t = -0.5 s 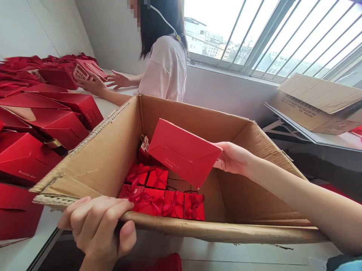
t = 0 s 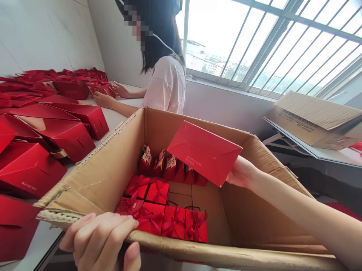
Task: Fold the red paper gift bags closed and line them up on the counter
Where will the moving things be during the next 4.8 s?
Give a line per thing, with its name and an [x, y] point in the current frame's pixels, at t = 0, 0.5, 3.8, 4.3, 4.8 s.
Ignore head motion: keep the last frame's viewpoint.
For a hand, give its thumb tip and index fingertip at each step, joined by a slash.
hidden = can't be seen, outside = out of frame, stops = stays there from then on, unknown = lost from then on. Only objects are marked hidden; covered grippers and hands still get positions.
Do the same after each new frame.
red paper gift bag with cream illustrated panel: [198, 167] [208, 170] hidden hidden hidden

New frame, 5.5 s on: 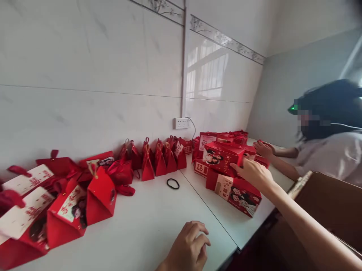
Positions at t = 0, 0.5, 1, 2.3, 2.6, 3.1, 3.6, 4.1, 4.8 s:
red paper gift bag with wedding couple and gold lettering: [223, 158] [203, 181] [172, 215] [168, 220] [167, 209] [187, 227] [182, 232] stops

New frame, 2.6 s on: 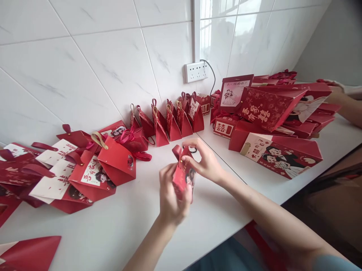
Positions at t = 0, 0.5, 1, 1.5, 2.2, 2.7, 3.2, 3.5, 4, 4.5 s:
red paper gift bag with wedding couple and gold lettering: [183, 175] [209, 195] [202, 200] stops
left hand: [189, 184]/[182, 166] [196, 188]/[183, 163] [194, 186]/[192, 187] [196, 187]/[205, 178] stops
right hand: [182, 156]/[184, 148] [225, 200]/[212, 177] [217, 175]/[209, 176] [209, 185]/[208, 184] [210, 184]/[207, 183] [211, 183]/[208, 184] [211, 183]/[207, 184] [210, 183]/[209, 185] stops

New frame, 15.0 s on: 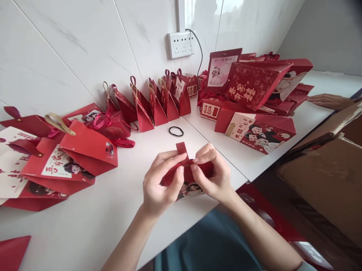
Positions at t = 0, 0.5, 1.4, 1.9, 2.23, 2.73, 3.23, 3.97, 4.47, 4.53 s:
red paper gift bag with wedding couple and gold lettering: [188, 178] [189, 180] [188, 175] [188, 177] [188, 176] [183, 171] [249, 143] outside hidden hidden
left hand: [181, 167]/[187, 155] [179, 167]/[188, 154] [180, 165]/[188, 154] [180, 165]/[187, 154] [179, 166]/[187, 154] [177, 170]/[155, 142] [251, 172]/[222, 130] unknown
right hand: [193, 164]/[196, 167] [196, 163]/[196, 167] [194, 162]/[197, 166] [192, 162]/[197, 167] [193, 163]/[196, 166] [190, 185]/[199, 150] [251, 145]/[238, 144] unknown

